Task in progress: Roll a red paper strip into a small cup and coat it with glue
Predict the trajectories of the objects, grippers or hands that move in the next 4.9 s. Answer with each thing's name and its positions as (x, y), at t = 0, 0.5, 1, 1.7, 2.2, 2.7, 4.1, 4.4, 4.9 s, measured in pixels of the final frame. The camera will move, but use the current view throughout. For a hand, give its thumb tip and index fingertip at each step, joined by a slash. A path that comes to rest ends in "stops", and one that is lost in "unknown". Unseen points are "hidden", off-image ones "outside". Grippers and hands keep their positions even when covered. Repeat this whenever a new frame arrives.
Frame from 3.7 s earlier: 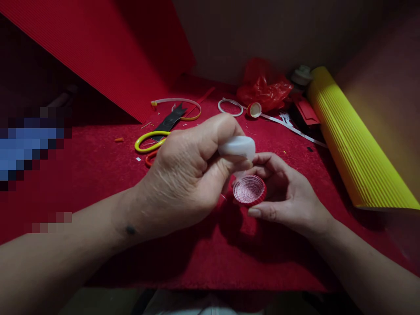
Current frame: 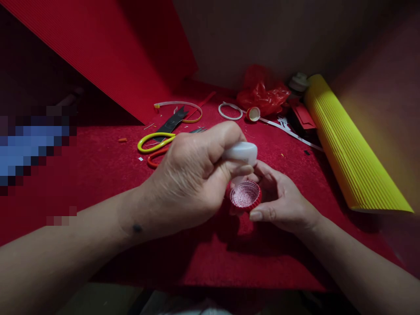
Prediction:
white glue bottle: (241, 158) (243, 151) (241, 156) (246, 161) (241, 158) (243, 164) (255, 163) (257, 168) (248, 151)
small red paper cup: (245, 195) (248, 193) (248, 194) (246, 199) (247, 197) (247, 197) (254, 200) (256, 204) (257, 204)
left hand: (239, 161)/(244, 174) (259, 154)/(256, 166) (256, 158)/(250, 165) (256, 165)/(257, 175) (257, 152)/(254, 175) (254, 162)/(253, 179) (268, 161)/(266, 184) (270, 167)/(275, 187) (265, 147)/(268, 168)
right hand: (248, 224)/(238, 173) (252, 220)/(240, 169) (251, 221)/(241, 171) (248, 226)/(240, 175) (250, 223)/(240, 171) (250, 225)/(241, 172) (270, 230)/(244, 177) (274, 232)/(243, 182) (278, 234)/(242, 179)

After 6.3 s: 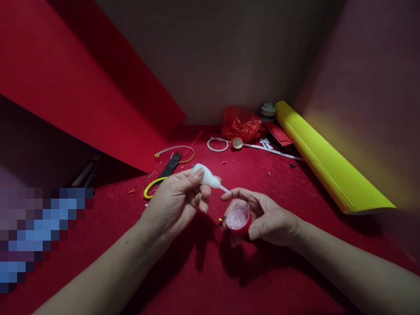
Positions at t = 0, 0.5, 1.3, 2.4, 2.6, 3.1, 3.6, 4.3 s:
white glue bottle: (207, 177) (204, 177) (203, 174) (204, 174) (204, 175) (189, 179) (186, 181) (191, 181)
left hand: (205, 173)/(210, 175) (194, 178)/(202, 173) (202, 171)/(204, 165) (212, 179)/(205, 167) (212, 180)/(206, 170) (196, 171)/(199, 183) (199, 174)/(195, 185) (191, 166)/(194, 183)

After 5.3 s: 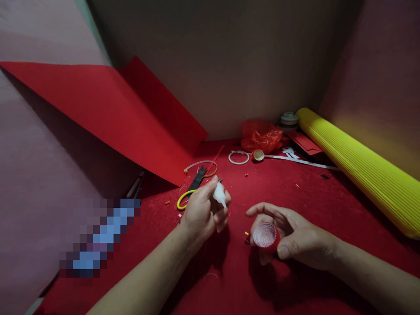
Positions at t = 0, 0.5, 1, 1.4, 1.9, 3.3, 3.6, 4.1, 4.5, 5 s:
white glue bottle: (219, 194) (221, 194) (227, 191) (233, 194) (236, 198) (235, 198) (239, 201) (235, 199) (244, 209) (248, 216)
left hand: (217, 178)/(222, 194) (218, 177)/(224, 195) (228, 179)/(233, 194) (239, 193)/(236, 190) (246, 200)/(243, 198) (240, 193)/(228, 203) (241, 194)/(238, 207) (238, 192)/(233, 205) (247, 206)/(236, 218) (253, 219)/(251, 226)
right hand: (281, 263)/(251, 216) (283, 265)/(252, 217) (283, 264)/(254, 217) (286, 261)/(257, 217) (284, 261)/(256, 217) (285, 262)/(256, 218) (285, 260)/(257, 217) (285, 261)/(260, 221) (288, 261)/(262, 225) (286, 261)/(258, 226)

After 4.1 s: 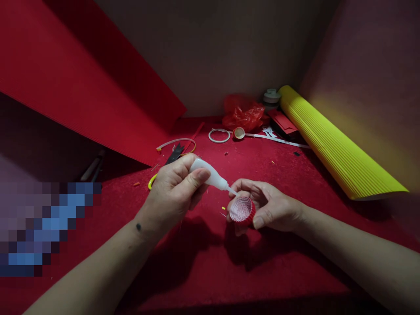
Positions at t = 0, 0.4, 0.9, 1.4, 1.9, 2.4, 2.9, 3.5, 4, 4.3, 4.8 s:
white glue bottle: (209, 174) (218, 184) (222, 192) (216, 188) (224, 195) (226, 197) (223, 194) (221, 192) (221, 193) (220, 192) (218, 190)
left hand: (213, 166)/(207, 181) (222, 181)/(209, 194) (228, 194)/(225, 202) (223, 193)/(219, 202) (225, 199)/(222, 208) (226, 201)/(229, 208) (227, 200)/(226, 208) (227, 198)/(219, 206) (224, 199)/(221, 208) (224, 199)/(221, 204) (224, 195)/(219, 203)
right hand: (257, 231)/(236, 197) (260, 232)/(237, 200) (258, 232)/(233, 201) (259, 233)/(235, 201) (259, 234)/(233, 203) (258, 232)/(232, 202) (257, 233)/(232, 202) (259, 232)/(232, 202) (259, 234)/(230, 201) (259, 233)/(231, 201) (263, 230)/(226, 200)

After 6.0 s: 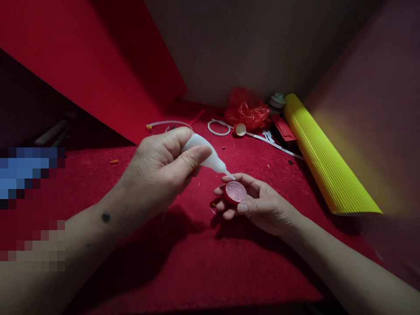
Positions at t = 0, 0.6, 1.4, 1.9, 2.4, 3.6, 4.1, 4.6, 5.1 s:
white glue bottle: (205, 153) (204, 154) (211, 166) (216, 168) (218, 171) hidden (216, 165) (214, 167) (217, 173)
small red paper cup: (235, 192) (230, 187) (231, 188) (233, 192) (236, 193) (239, 192) (241, 190) (241, 189) (245, 188)
left hand: (215, 147)/(200, 167) (213, 149)/(193, 164) (218, 164)/(214, 175) (221, 167)/(214, 178) (224, 171)/(219, 180) unknown
right hand: (239, 211)/(228, 180) (245, 181)/(224, 171) (241, 182)/(225, 171) (247, 189)/(229, 174) (250, 192)/(232, 175) (254, 191)/(236, 172) (257, 191)/(239, 171) (256, 190)/(237, 171) (260, 193)/(247, 169)

